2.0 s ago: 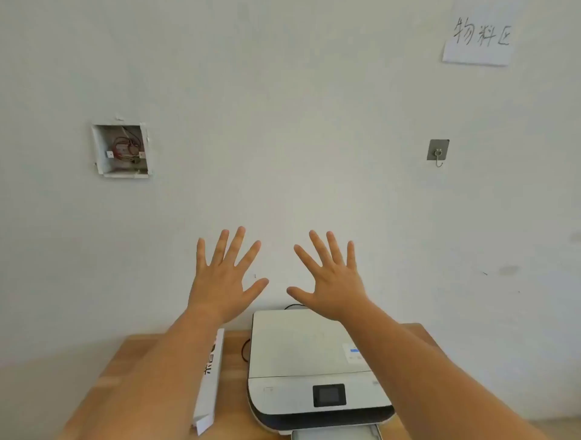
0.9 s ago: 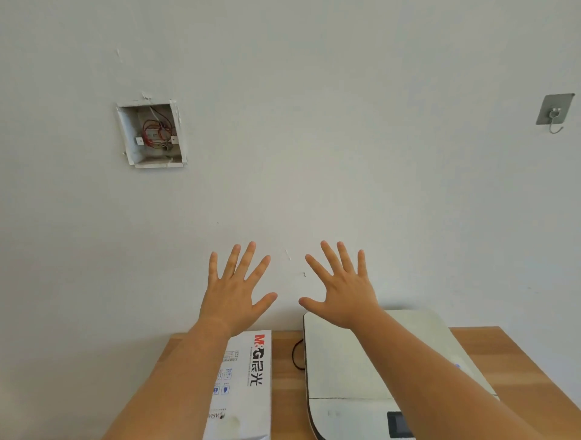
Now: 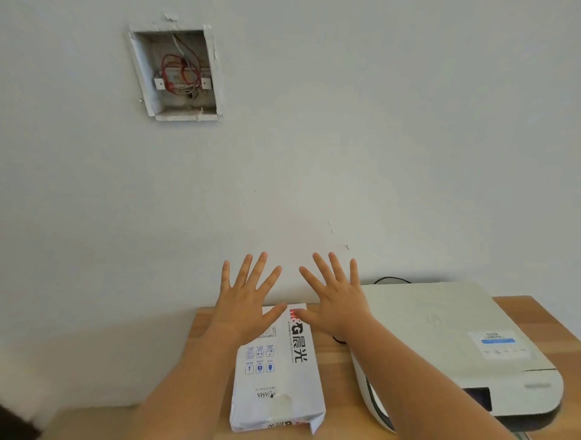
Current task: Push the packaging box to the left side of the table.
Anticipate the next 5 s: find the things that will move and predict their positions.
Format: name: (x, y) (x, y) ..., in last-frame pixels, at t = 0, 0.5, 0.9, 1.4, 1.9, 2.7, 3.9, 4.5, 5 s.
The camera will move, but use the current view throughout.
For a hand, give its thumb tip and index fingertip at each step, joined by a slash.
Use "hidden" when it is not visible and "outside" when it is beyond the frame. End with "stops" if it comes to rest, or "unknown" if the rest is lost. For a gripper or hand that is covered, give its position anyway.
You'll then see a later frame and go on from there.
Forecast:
left hand: (285, 301)/(277, 265) (277, 329)/(266, 299) (273, 361)/(265, 332) (275, 392)/(268, 359) (267, 402)/(261, 370) (268, 405)/(260, 373) (296, 414)/(287, 374) (298, 428)/(293, 381) (292, 439)/(290, 400)
right hand: (294, 308)/(302, 264) (288, 333)/(292, 295) (286, 369)/(291, 329) (283, 403)/(290, 362) (285, 397)/(288, 383) (285, 417)/(289, 422) (305, 421)/(327, 387) (330, 433)/(337, 392) (325, 432)/(329, 394)

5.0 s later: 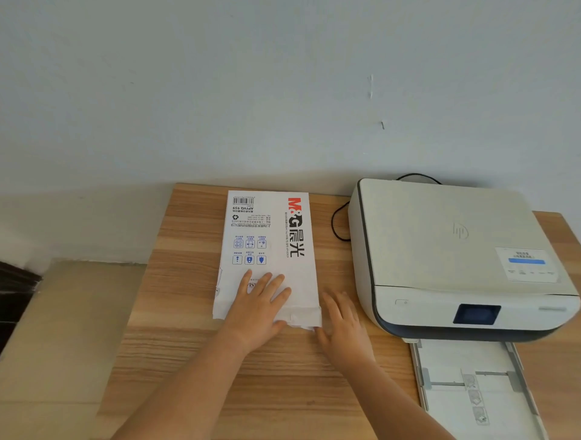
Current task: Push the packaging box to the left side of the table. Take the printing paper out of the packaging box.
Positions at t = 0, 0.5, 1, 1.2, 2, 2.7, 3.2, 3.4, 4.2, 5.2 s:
white printing paper sheets: hidden hidden hidden hidden hidden hidden hidden hidden (269, 308) (272, 336)
left hand: (280, 328)/(281, 293) (264, 334)/(261, 296) (272, 321)/(272, 283) (272, 332)/(275, 292) (286, 309)/(278, 270) (272, 359)/(268, 327) (270, 311)/(258, 284) (262, 307)/(256, 285) (233, 335)/(247, 319) (233, 385)/(245, 376)
right hand: (316, 325)/(324, 292) (295, 318)/(296, 286) (317, 335)/(316, 289) (322, 333)/(321, 291) (285, 311)/(297, 273) (286, 289)/(301, 249) (286, 291)/(300, 249) (287, 288)/(300, 248) (283, 298)/(295, 255) (309, 314)/(326, 308)

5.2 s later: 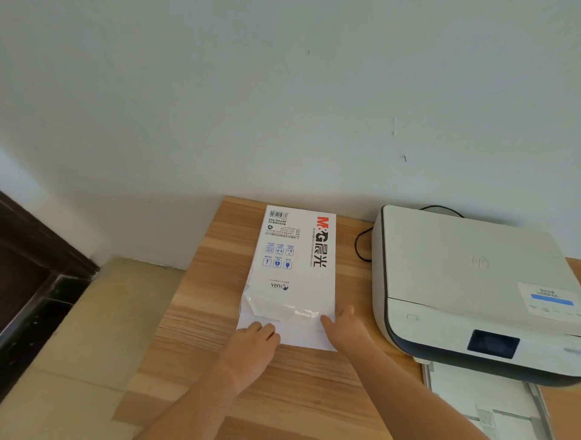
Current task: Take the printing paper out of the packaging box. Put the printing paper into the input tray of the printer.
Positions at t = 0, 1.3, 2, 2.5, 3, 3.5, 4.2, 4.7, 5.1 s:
white printing paper sheets: (289, 330) (287, 351) (283, 349) (284, 319) (281, 308) (298, 303) (366, 305) (515, 362) outside
left hand: (250, 367)/(261, 359) (246, 338)/(252, 323) (243, 338)/(241, 337) (213, 304)/(227, 307) (218, 290)/(218, 267) (233, 313)/(228, 299) (294, 333)/(284, 326) (430, 385)/(418, 379) (513, 398)/(505, 390)
right hand: (324, 316)/(341, 316) (326, 355)/(327, 343) (327, 361)/(326, 360) (356, 338)/(343, 332) (356, 323)/(370, 293) (361, 356)/(367, 354) (429, 373)/(435, 370) outside outside

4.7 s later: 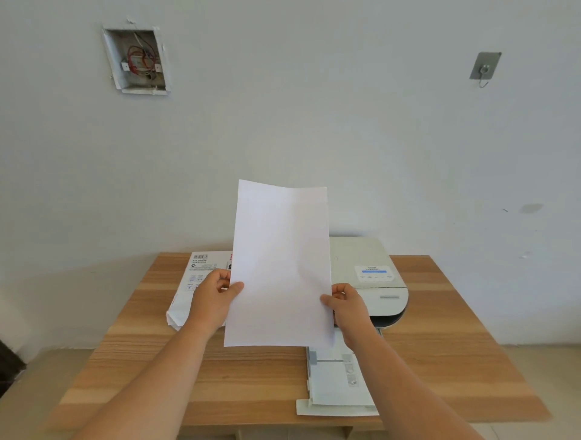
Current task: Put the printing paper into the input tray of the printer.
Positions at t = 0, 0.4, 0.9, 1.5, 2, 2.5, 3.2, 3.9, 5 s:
white printing paper sheets: (281, 265) (319, 265) (335, 254) (370, 258) (380, 270) (378, 306) (375, 375) (372, 403) (365, 399)
left hand: (241, 283)/(236, 281) (282, 282)/(277, 279) (299, 266)/(293, 264) (340, 271)/(333, 270) (350, 281)/(342, 266) (345, 309)/(340, 301) (341, 378)/(338, 370) (340, 410)/(336, 401) (333, 417)/(330, 410)
right hand: (324, 299)/(327, 295) (360, 301)/(363, 297) (376, 287)/(379, 278) (412, 286)/(413, 278) (421, 288)/(418, 268) (421, 320)/(413, 307) (420, 382)/(411, 375) (420, 413)/(411, 403) (410, 417)/(402, 406)

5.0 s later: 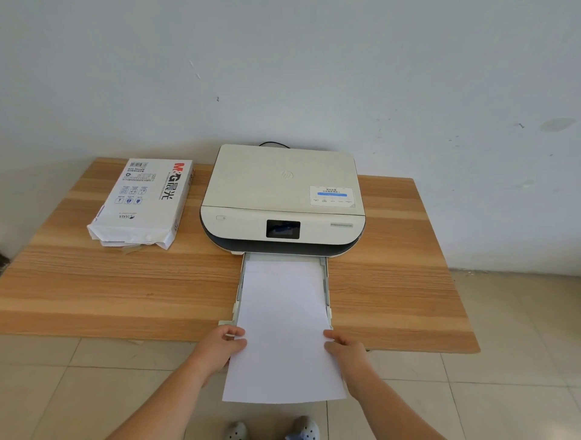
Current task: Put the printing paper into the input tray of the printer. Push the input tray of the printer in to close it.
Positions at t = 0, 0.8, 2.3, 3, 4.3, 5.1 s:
white printing paper sheets: (284, 327) (285, 310) (281, 295) (283, 293) stops
left hand: (244, 344)/(244, 336) (247, 314)/(247, 308) (251, 290)/(250, 279) (268, 325)/(276, 299) (271, 324)/(274, 298) (264, 322)/(276, 298)
right hand: (327, 347)/(323, 336) (322, 317)/(320, 311) (312, 292)/(318, 275) (304, 328)/(297, 298) (305, 346)/(304, 342) (303, 327)/(298, 302)

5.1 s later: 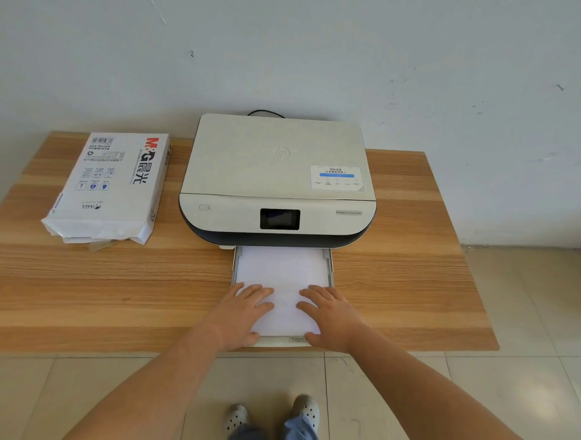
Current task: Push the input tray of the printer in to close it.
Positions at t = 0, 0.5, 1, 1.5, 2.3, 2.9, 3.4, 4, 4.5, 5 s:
left hand: (261, 329)/(274, 300) (259, 329)/(270, 293) (258, 330)/(272, 291) (257, 329)/(275, 290) (258, 328)/(276, 288) (264, 312)/(270, 272) (242, 275)/(232, 279) stops
right hand: (306, 332)/(299, 303) (306, 331)/(296, 292) (307, 332)/(297, 287) (307, 332)/(298, 284) (306, 333)/(297, 283) (325, 274)/(329, 254) (330, 278)/(335, 287) (340, 280)/(335, 283) (337, 281)/(333, 283) (341, 284)/(335, 286)

